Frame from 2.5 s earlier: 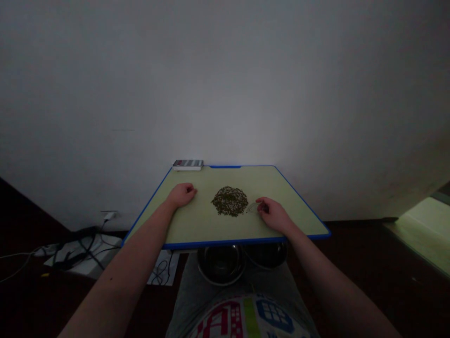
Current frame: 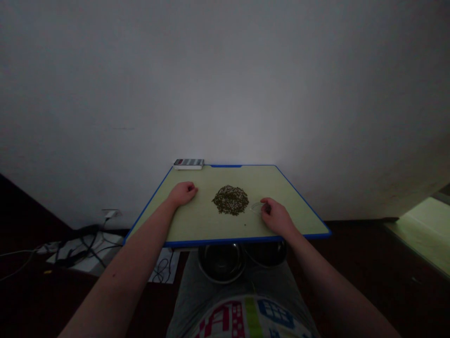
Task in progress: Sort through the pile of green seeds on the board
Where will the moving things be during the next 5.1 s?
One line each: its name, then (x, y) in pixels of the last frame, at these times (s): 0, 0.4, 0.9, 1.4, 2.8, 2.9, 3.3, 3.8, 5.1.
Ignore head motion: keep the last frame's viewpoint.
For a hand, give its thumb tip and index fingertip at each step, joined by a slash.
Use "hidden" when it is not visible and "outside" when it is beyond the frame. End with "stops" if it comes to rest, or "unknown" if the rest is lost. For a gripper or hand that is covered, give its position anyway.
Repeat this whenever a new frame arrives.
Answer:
clear plastic scraper: (257, 207) (254, 208) (250, 210) (250, 209) (231, 231) (237, 226) (248, 217) (254, 209) (258, 207)
right hand: (264, 211)/(260, 202) (262, 212)/(256, 204) (261, 214)/(255, 205) (258, 212)/(253, 205) (240, 236)/(234, 225) (246, 231)/(240, 221) (255, 218)/(252, 209) (260, 214)/(258, 206) (261, 211)/(259, 203)

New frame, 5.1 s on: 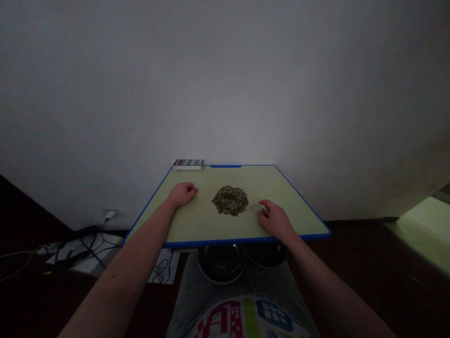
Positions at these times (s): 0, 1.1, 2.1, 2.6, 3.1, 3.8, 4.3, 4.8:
clear plastic scraper: (257, 207) (255, 203) (259, 203) (258, 202) (257, 203) (256, 198) (264, 194) (271, 193)
right hand: (261, 211)/(258, 204) (260, 207)/(258, 200) (264, 206)/(262, 199) (263, 207)/(261, 199) (262, 205)/(261, 199) (260, 200)/(259, 194) (268, 197)/(267, 191) (272, 196)/(273, 189)

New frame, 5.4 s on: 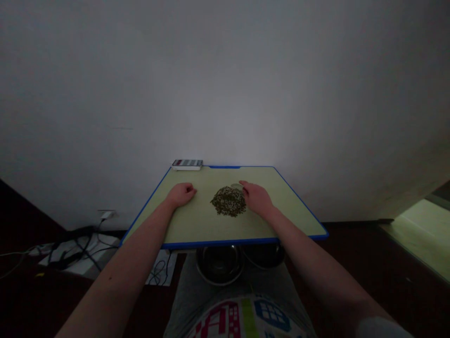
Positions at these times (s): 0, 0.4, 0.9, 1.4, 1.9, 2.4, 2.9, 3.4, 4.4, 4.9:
clear plastic scraper: (237, 188) (230, 198) (255, 203) (252, 210) (252, 211) (251, 210) (249, 210) (249, 210) (246, 211) (245, 214)
right hand: (245, 191)/(240, 184) (237, 199)/(233, 196) (262, 204)/(258, 199) (262, 212)/(255, 206) (262, 212)/(256, 207) (260, 212)/(254, 206) (257, 211)/(250, 205) (257, 211)/(251, 206) (254, 211)/(247, 205) (254, 213)/(246, 208)

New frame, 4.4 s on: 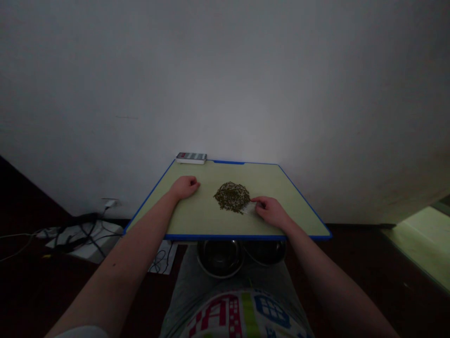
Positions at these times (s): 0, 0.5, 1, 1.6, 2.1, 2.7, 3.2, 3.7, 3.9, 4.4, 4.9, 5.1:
clear plastic scraper: (249, 207) (247, 210) (242, 213) (233, 226) (232, 226) (233, 227) (233, 227) (234, 229) (237, 224) (242, 217) (259, 199) (266, 199)
small bunch of green seeds: (240, 212) (240, 214) (237, 219) (230, 233) hidden hidden hidden hidden hidden hidden hidden hidden
right hand: (258, 207)/(250, 201) (257, 210)/(248, 204) (250, 212)/(242, 206) (242, 224)/(233, 216) (242, 224)/(233, 217) (243, 226)/(233, 219) (243, 227)/(234, 220) (245, 228)/(235, 222) (247, 224)/(239, 217) (250, 217)/(244, 210) (266, 203)/(264, 197) (272, 201)/(271, 196)

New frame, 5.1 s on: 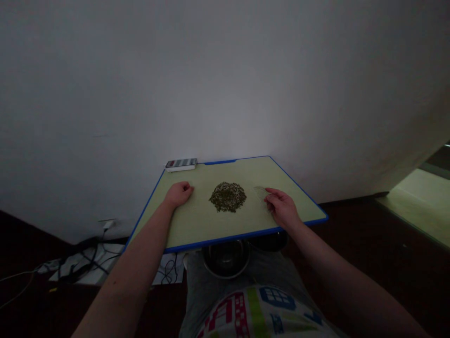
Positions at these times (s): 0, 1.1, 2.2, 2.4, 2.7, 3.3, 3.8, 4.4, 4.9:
clear plastic scraper: (261, 193) (250, 204) (247, 206) stops
right hand: (266, 195)/(265, 189) (254, 207)/(249, 207) (251, 210)/(247, 211) (251, 210)/(247, 211) (249, 211)/(245, 211) (252, 208)/(248, 209) (250, 211)/(245, 211) (248, 212)/(242, 212) (250, 209)/(245, 209)

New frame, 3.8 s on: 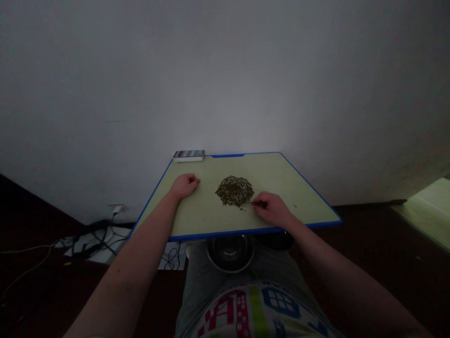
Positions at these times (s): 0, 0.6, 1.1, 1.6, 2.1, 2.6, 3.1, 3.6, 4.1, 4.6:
clear plastic scraper: (252, 203) (250, 204) (252, 202) (249, 203) (245, 203) (239, 210) (255, 204) (237, 215) (234, 222) (230, 215)
small bunch of green seeds: (242, 209) (242, 209) (242, 209) (240, 209) (240, 209) (240, 215) (240, 215) (236, 223) (230, 230) (229, 229)
right hand: (258, 207)/(252, 207) (255, 208)/(250, 207) (258, 205)/(253, 205) (255, 207)/(250, 207) (252, 207)/(246, 206) (247, 210)/(243, 210) (262, 208)/(256, 200) (245, 216)/(238, 207) (243, 224)/(236, 214) (238, 216)/(230, 207)

